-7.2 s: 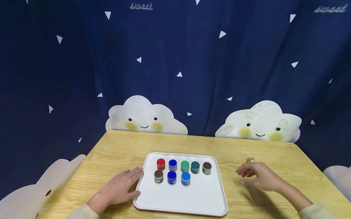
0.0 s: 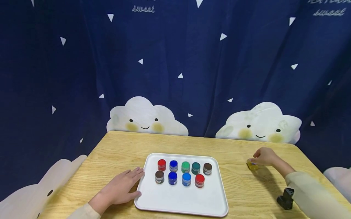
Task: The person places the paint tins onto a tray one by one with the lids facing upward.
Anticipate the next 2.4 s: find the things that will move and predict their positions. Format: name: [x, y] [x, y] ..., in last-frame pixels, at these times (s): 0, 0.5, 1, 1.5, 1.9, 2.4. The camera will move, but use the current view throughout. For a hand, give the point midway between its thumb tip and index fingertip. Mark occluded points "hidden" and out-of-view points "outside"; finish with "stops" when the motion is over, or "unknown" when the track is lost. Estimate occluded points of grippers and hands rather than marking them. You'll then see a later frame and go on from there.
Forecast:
yellow paint tin: [252, 164] [252, 165] [253, 165] [250, 166] [241, 168] [233, 173]
right hand: [254, 159] [252, 163] [252, 162] [248, 164] [240, 166] [231, 172]

